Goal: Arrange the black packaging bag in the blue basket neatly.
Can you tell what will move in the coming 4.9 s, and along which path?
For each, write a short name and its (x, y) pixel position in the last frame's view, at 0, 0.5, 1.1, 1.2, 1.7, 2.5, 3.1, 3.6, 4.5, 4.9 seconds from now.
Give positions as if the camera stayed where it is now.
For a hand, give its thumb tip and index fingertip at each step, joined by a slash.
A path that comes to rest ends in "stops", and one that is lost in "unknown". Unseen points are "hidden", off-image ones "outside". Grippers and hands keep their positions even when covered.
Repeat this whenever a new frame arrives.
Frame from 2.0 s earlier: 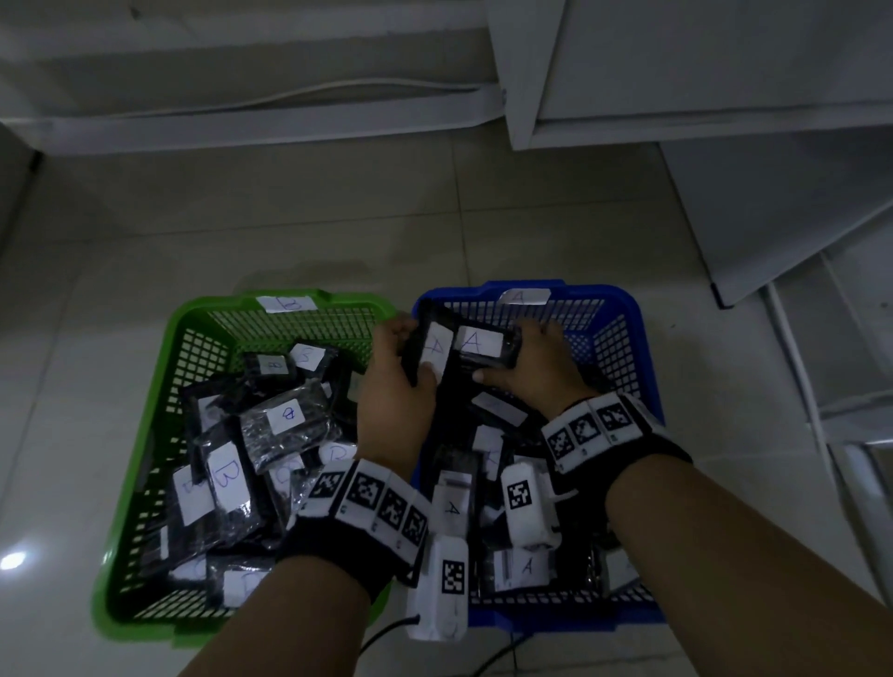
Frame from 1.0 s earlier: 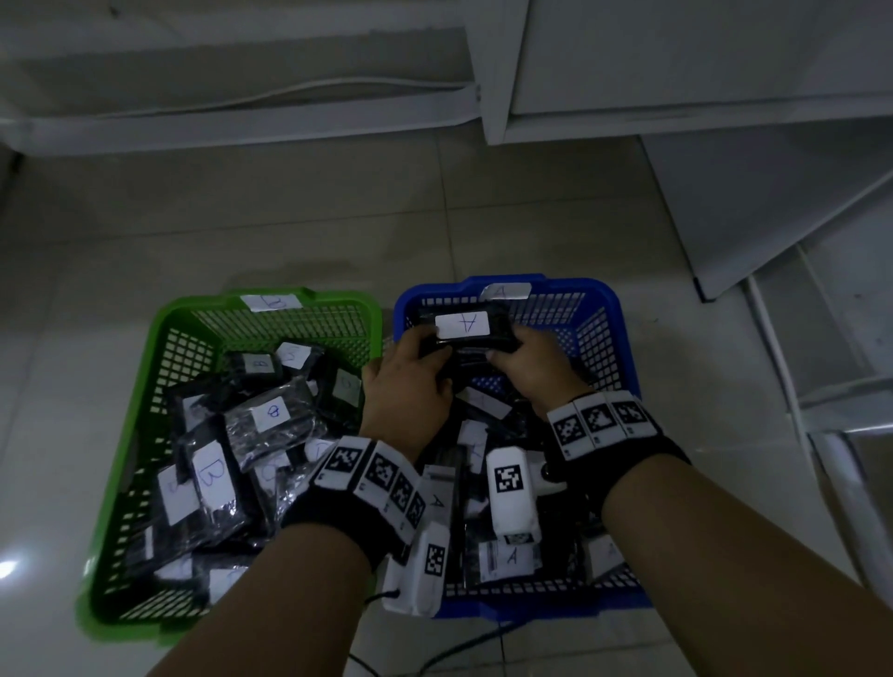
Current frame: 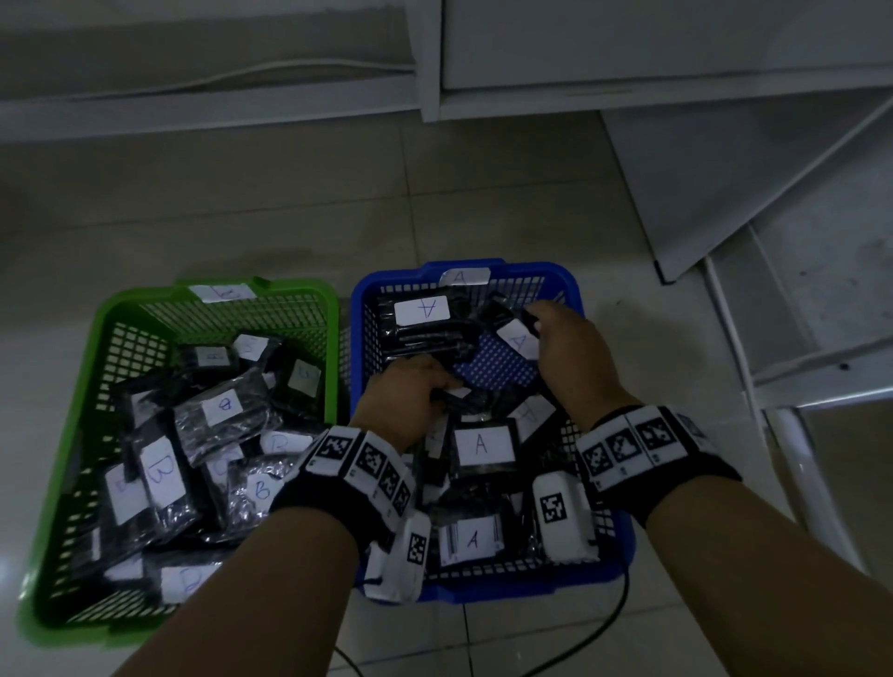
black bag labeled A: (513, 334) (498, 344) (499, 347) (502, 347) (497, 350) (495, 354) (497, 336) (511, 333) (500, 325) (501, 320)
black bag labeled A: (462, 395) (459, 397) (459, 398) (458, 398) (458, 396) (461, 385) (458, 387) (457, 390) (454, 387) (450, 381)
left hand: (445, 405)/(460, 387) (435, 402)/(455, 391) (430, 400)/(454, 388) (429, 400)/(454, 389) (434, 400)/(453, 388) (433, 390)/(450, 376) (436, 389)/(452, 376) (444, 410)/(450, 380) (460, 413)/(446, 354) (452, 410)/(439, 350)
right hand: (543, 334)/(525, 317) (511, 342)/(508, 331) (517, 342)/(494, 328) (529, 338)/(511, 334) (527, 363)/(507, 356) (511, 359)/(501, 330) (505, 326)/(505, 303) (521, 391)/(501, 367) (514, 355)/(504, 313) (496, 343)/(493, 329)

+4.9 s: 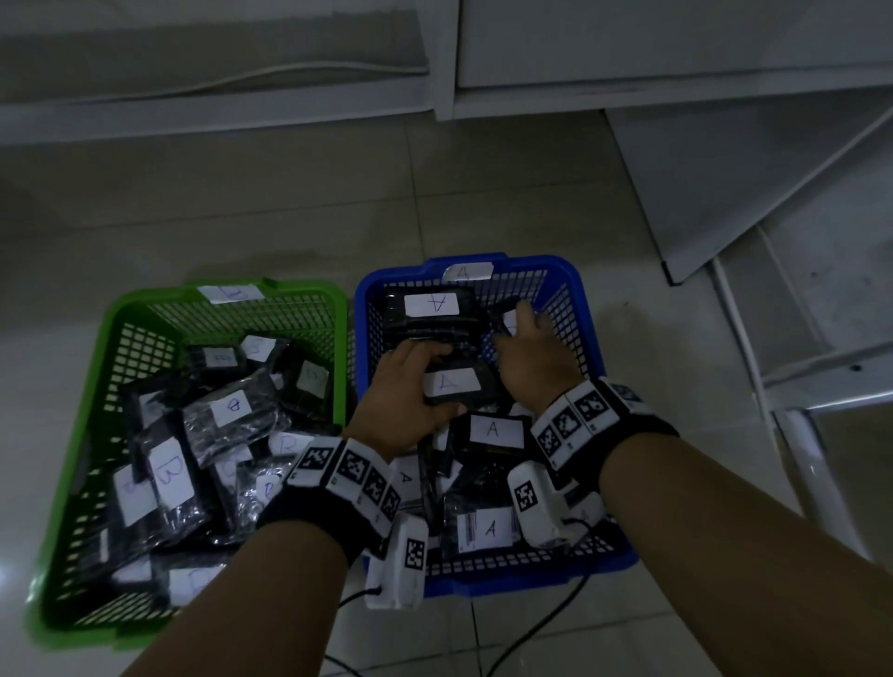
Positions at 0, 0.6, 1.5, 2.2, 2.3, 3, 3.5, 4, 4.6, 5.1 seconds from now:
black bag labeled A: (509, 321) (514, 327) (523, 329) (537, 334) (536, 333) (539, 341) stops
black bag labeled A: (458, 382) (456, 386) (465, 391) (495, 438) (491, 438) (478, 399) (450, 391) (444, 398) (444, 403) (435, 391)
left hand: (461, 411)/(447, 351) (458, 414)/(449, 352) (463, 422)/(462, 355) (488, 481)/(490, 409) (480, 477)/(489, 408) (451, 439)/(433, 390) (439, 428)/(418, 369) (436, 420)/(408, 378) (432, 425)/(416, 380) (429, 419)/(417, 366)
right hand: (504, 345)/(500, 330) (498, 350)/(516, 345) (506, 356)/(508, 348) (545, 358)/(545, 337) (545, 361)/(547, 335) (490, 388)/(495, 378) (450, 406)/(455, 376) (444, 388)/(458, 373) (463, 378)/(480, 398) (426, 410)/(441, 407)

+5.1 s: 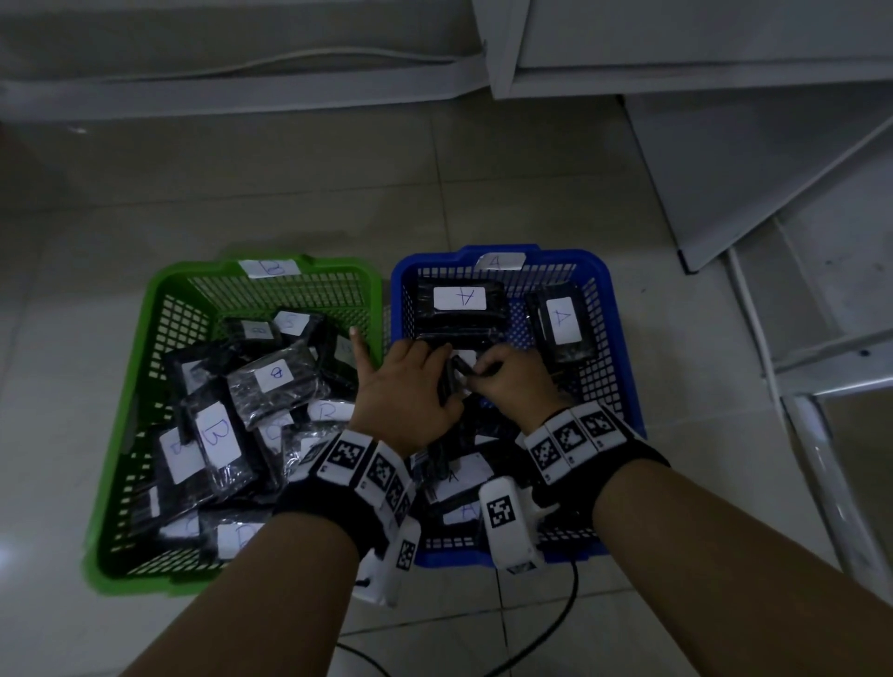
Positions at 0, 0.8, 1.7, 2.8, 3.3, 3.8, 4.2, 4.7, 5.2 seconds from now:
black bag labeled A: (466, 366) (462, 288) stops
black bag labeled A: hidden hidden (473, 369) (504, 392) stops
black bag labeled A: (460, 476) (460, 476) (460, 476) (497, 435) (461, 390) (461, 386) (464, 379) (564, 315) (562, 318)
black bag labeled A: hidden hidden hidden hidden (423, 374) (419, 370) (420, 370) (453, 369) (497, 377)
left hand: (464, 390)/(448, 342) (449, 378)/(443, 355) (455, 424)/(441, 387) (449, 403)/(454, 353) (422, 397)/(425, 343) (423, 390)/(423, 341) (424, 390)/(422, 340) (453, 396)/(460, 350) (479, 422)/(504, 350)
right hand: (455, 384)/(470, 382) (515, 326)/(504, 319) (479, 377)/(485, 372) (503, 411)/(498, 390) (475, 381)/(474, 375) (482, 375)/(476, 373) (487, 375)/(484, 371) (589, 350)/(604, 327) (518, 359)/(516, 359)

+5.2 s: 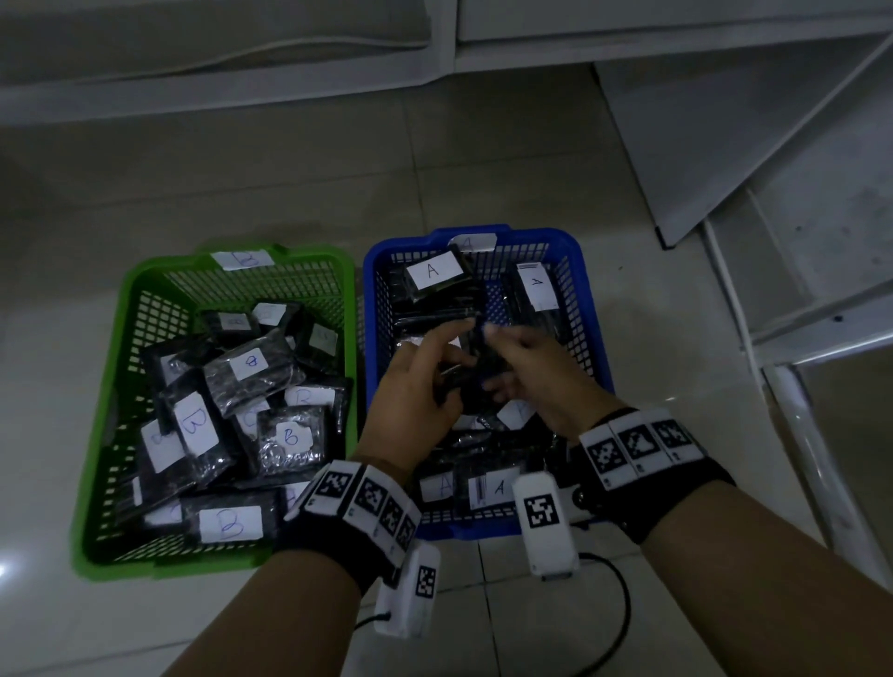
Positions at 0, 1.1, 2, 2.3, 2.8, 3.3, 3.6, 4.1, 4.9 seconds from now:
black bag labeled A: (467, 356) (437, 328) stops
black bag labeled A: hidden (438, 424) (438, 424) (434, 426) (445, 378) (416, 364) (443, 380) (457, 404) (443, 426)
left hand: (451, 400)/(470, 328) (435, 377)/(439, 349) (414, 423)/(420, 389) (419, 416)/(415, 380) (420, 372)/(414, 343) (384, 346)/(377, 319) (412, 368)/(420, 340) (419, 395)/(427, 383) (424, 398)/(415, 377)
right hand: (489, 337)/(489, 339) (482, 411)/(482, 385) (479, 408)/(473, 373) (489, 399)/(493, 376) (502, 368)/(506, 350) (455, 435)/(458, 405) (466, 462)/(461, 426) (464, 453)/(461, 419) (456, 381)/(450, 360)

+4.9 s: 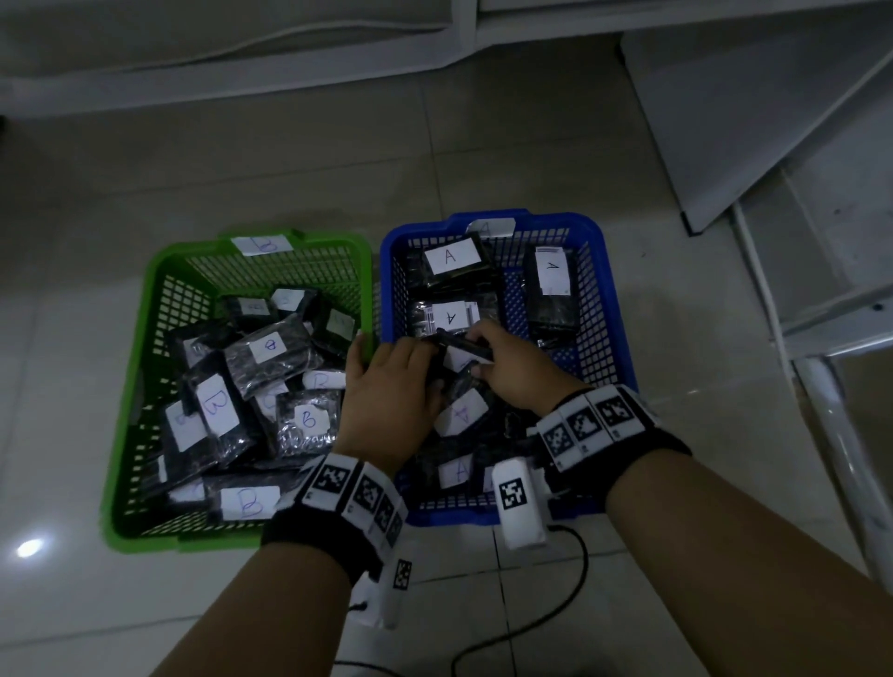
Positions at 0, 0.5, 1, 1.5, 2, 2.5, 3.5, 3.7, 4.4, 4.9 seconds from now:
black bag labeled A: (460, 410) (459, 406) (470, 381) (456, 372) (456, 372) hidden hidden hidden hidden hidden
black bag labeled A with barcode: (508, 475) (508, 475) (508, 475) (505, 473) (499, 366) (508, 366) (556, 287) stops
black bag labeled A: hidden hidden hidden hidden (463, 426) (447, 386) (466, 367) (466, 367) (466, 367) (480, 366)
black bag labeled A: hidden hidden hidden hidden hidden hidden (513, 419) (526, 394) (561, 386) (543, 402)
left hand: (441, 384)/(433, 363) (433, 403)/(443, 379) (461, 391)/(444, 355) (449, 453)/(445, 418) (440, 403)/(437, 387) (416, 373)/(401, 371) (478, 442)/(484, 413) (469, 436)/(481, 416) (460, 424)/(453, 403) (478, 423)/(471, 384)
right hand: (474, 368)/(468, 347) (508, 361)/(477, 357) (480, 412)/(475, 359) (512, 456)/(502, 438) (515, 353)/(509, 345) (529, 361)/(517, 345) (532, 440)/(527, 405) (531, 399)/(528, 372) (472, 450)/(467, 422) (546, 429)/(542, 390)

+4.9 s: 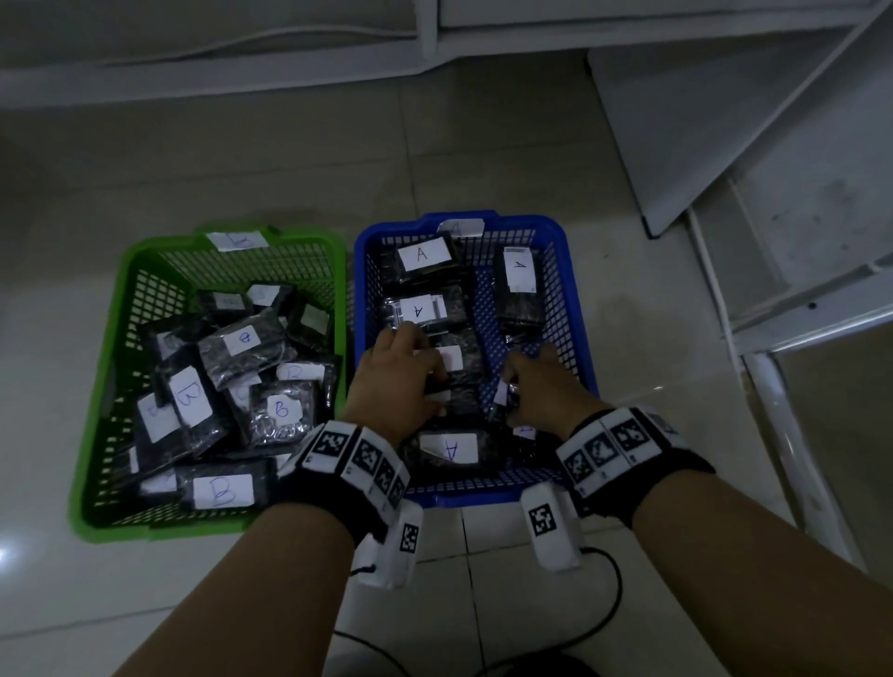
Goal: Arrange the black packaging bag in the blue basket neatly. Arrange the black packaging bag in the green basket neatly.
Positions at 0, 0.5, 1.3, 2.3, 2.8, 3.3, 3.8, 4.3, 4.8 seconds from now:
black bag labeled A: (449, 359) (442, 360) (430, 365) stops
black bag labeled A: (508, 392) (506, 386) (501, 343) (509, 378) (537, 387) (541, 381) (550, 384) (530, 385) (533, 374)
black bag labeled A: (451, 448) (451, 448) (450, 433) (453, 434) hidden hidden hidden hidden (417, 425)
left hand: (447, 413)/(441, 376) (436, 393)/(440, 381) (454, 454)/(452, 401) (456, 408)/(465, 387) (506, 401)/(508, 383) (516, 398)/(526, 374) (504, 396)/(526, 374) (470, 387)/(491, 366) (327, 402)/(339, 382)
right hand: (512, 419)/(509, 383) (501, 418)/(511, 372) (517, 317)/(520, 306) (502, 388)/(514, 350) (554, 456)/(541, 400) (547, 445)/(529, 422) (558, 361)/(546, 356) (546, 382)/(531, 362) (419, 397)/(410, 383)

